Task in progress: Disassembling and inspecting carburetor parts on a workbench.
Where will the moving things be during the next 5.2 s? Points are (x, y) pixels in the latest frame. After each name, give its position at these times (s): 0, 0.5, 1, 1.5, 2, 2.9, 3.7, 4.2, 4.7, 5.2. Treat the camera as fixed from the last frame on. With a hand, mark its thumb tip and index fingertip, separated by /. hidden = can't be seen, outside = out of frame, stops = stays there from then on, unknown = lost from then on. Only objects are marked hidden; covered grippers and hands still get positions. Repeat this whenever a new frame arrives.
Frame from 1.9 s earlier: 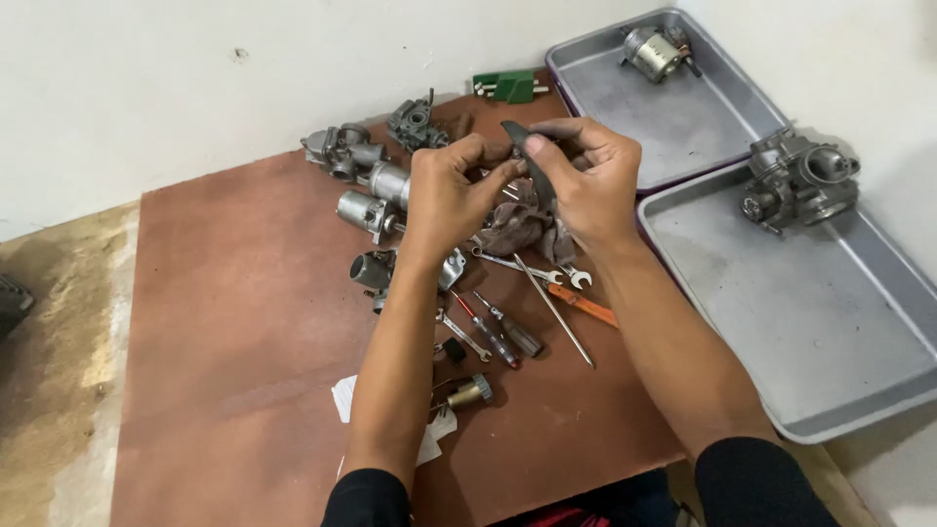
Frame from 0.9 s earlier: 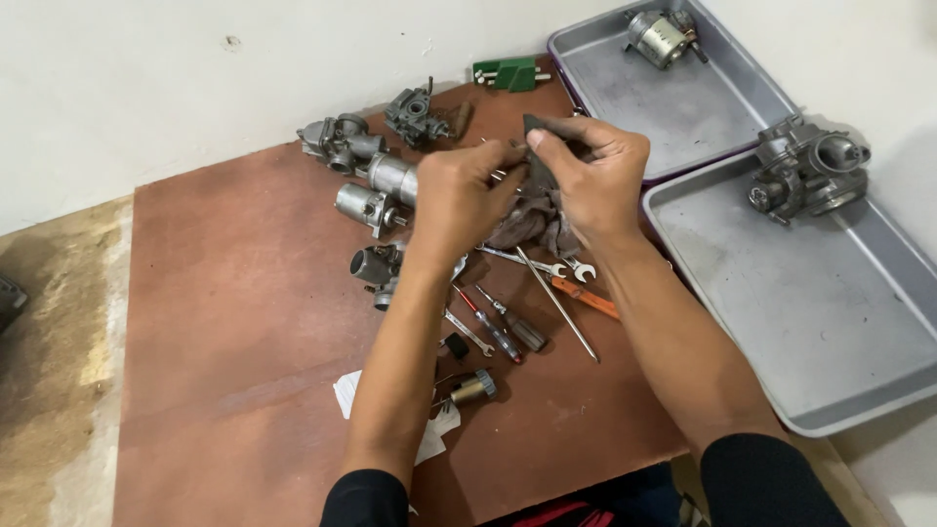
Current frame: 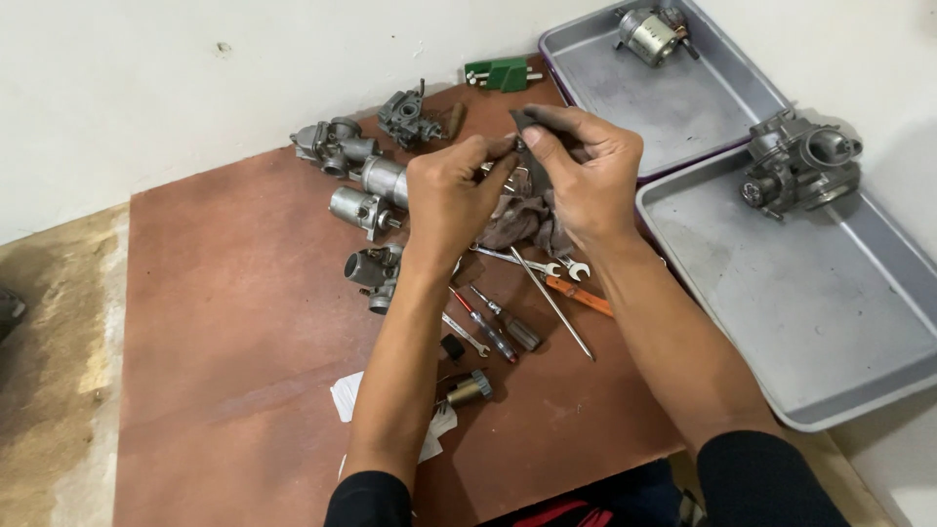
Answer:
dark gray sandpaper strip: (531, 149) (534, 123) (541, 121) (533, 118) (543, 109) (546, 156) (540, 142) (524, 204) (535, 213) (537, 214)
small metal carburetor jet tube: (517, 141) (528, 151) (529, 149) (529, 147) (514, 135) (510, 136) (473, 138) (500, 203) (517, 211) (525, 217)
left hand: (515, 161)/(512, 152) (523, 169)/(522, 164) (534, 161)/(533, 146) (515, 151)/(510, 129) (495, 140)/(489, 120) (511, 145)/(514, 115) (464, 133)/(470, 110) (491, 208)/(505, 195) (510, 219)/(525, 199) (523, 227)/(532, 206)
right hand: (519, 131)/(525, 118) (532, 131)/(540, 99) (540, 121)/(546, 105) (538, 130)/(544, 96) (553, 125)/(581, 89) (508, 158)/(517, 144) (529, 149)/(520, 133) (512, 200)/(505, 192) (541, 217)/(538, 201) (544, 213)/(542, 200)

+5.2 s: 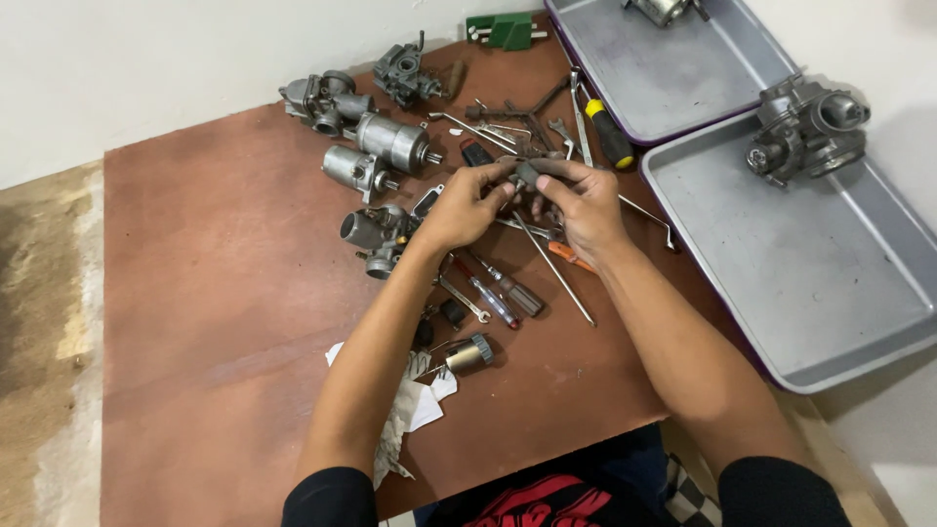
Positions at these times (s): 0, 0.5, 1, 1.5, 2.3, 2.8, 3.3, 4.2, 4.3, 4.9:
dark gray sandpaper strip: (530, 179) (554, 192) (544, 219) (537, 195) (549, 192) (556, 194) (558, 202) (558, 229) (563, 223) (563, 209)
small metal carburetor jet tube: (517, 181) (526, 185) (524, 184) (522, 181) (525, 185) (526, 186) (530, 195) (531, 202) (538, 195) (539, 191)
left hand: (515, 192)/(524, 170) (520, 201)/(523, 176) (518, 195)/(519, 166) (516, 192)/(516, 164) (519, 195)/(522, 171) (521, 198)/(525, 178) (534, 214)/(537, 166) (528, 222)/(517, 150) (529, 211)/(531, 168) (521, 199)/(529, 187)
right hand: (537, 178)/(535, 163) (558, 178)/(561, 166) (541, 188)/(540, 173) (549, 194)/(553, 168) (527, 206)/(528, 175) (530, 199)/(537, 178) (531, 200)/(533, 181) (544, 209)/(538, 192) (549, 196)/(546, 180) (544, 201)/(539, 185)

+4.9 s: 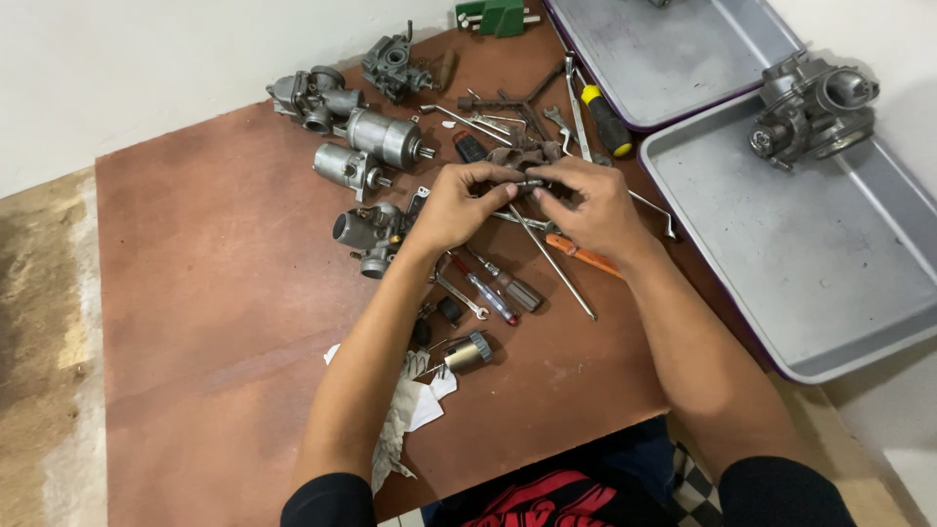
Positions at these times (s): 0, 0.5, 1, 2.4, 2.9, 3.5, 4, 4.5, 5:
dark gray sandpaper strip: (556, 201) (541, 214) (539, 206) (537, 205) (548, 204) (549, 183) (548, 198) stops
right hand: (536, 192)/(530, 177) (544, 202)/(538, 192) (535, 178)/(535, 168) (534, 170)/(535, 151) (540, 173)/(545, 156) (542, 179)/(553, 146) (532, 172)/(535, 160) (535, 169)/(540, 165) (536, 166)/(543, 169)

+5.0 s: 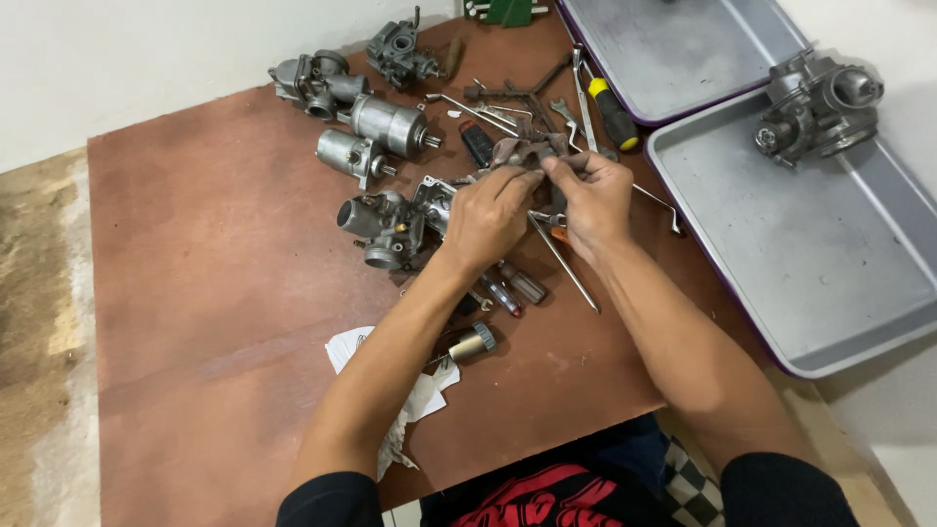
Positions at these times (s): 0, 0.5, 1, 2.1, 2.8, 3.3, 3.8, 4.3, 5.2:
left hand: (531, 177)/(538, 174) (537, 180)/(544, 177) (529, 173)/(535, 169) (527, 182)/(530, 178) (538, 191)/(542, 189) (534, 189)/(537, 190) (541, 197)/(545, 195) (537, 195)/(541, 192) (521, 181)/(527, 182)
right hand: (546, 160)/(553, 163) (557, 156)/(564, 173) (550, 171)/(553, 157) (546, 178)/(549, 163) (557, 171)/(547, 169) (557, 171)/(544, 168) (562, 174)/(548, 168) (558, 173)/(546, 168) (558, 184)/(549, 158)

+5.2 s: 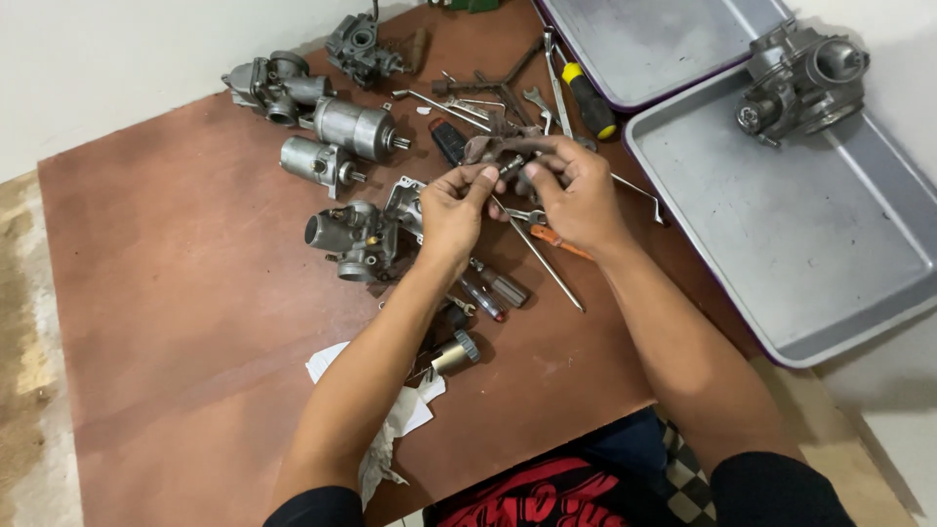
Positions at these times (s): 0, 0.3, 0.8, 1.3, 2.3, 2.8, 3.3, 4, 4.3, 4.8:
dark gray sandpaper strip: (533, 179) (548, 177) (532, 178) (519, 179) (490, 181) (491, 176) (521, 202) stops
small metal carburetor jet tube: (511, 167) (510, 169) (516, 173) (521, 185) (530, 207) (535, 177) (524, 182) (524, 187) stops
left hand: (492, 170)/(498, 170) (491, 172)/(498, 171) (505, 182)/(509, 179) (527, 198)/(526, 193) (480, 180)/(483, 195) (492, 178)/(491, 190) (515, 197)/(513, 200) (508, 194)/(514, 189) (519, 206)/(520, 194) (516, 212)/(520, 195)
right hand: (529, 171)/(517, 145) (547, 167)/(533, 149) (531, 171)/(532, 152) (522, 169)/(526, 154) (548, 213)/(535, 203) (545, 186)/(537, 178) (538, 190)/(529, 179) (541, 192)/(530, 185) stops

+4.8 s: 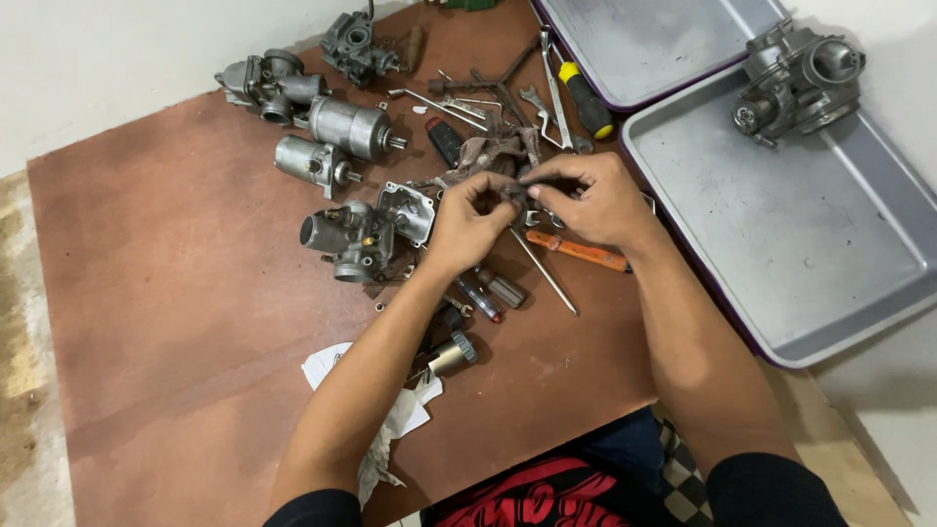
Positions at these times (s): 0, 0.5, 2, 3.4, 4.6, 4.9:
dark gray sandpaper strip: (515, 196) (521, 202) (511, 184) (525, 198) (522, 176) (520, 167)
small metal carburetor jet tube: (526, 186) (523, 181) (520, 175) stops
left hand: (516, 209)/(519, 191) (507, 186)/(518, 176) (518, 194)/(507, 172) (507, 186)/(510, 171) stops
right hand: (540, 194)/(528, 181) (538, 185)/(528, 180) (538, 180)/(532, 169) (531, 185)/(524, 170) (523, 184)/(519, 167) (529, 177)/(526, 162)

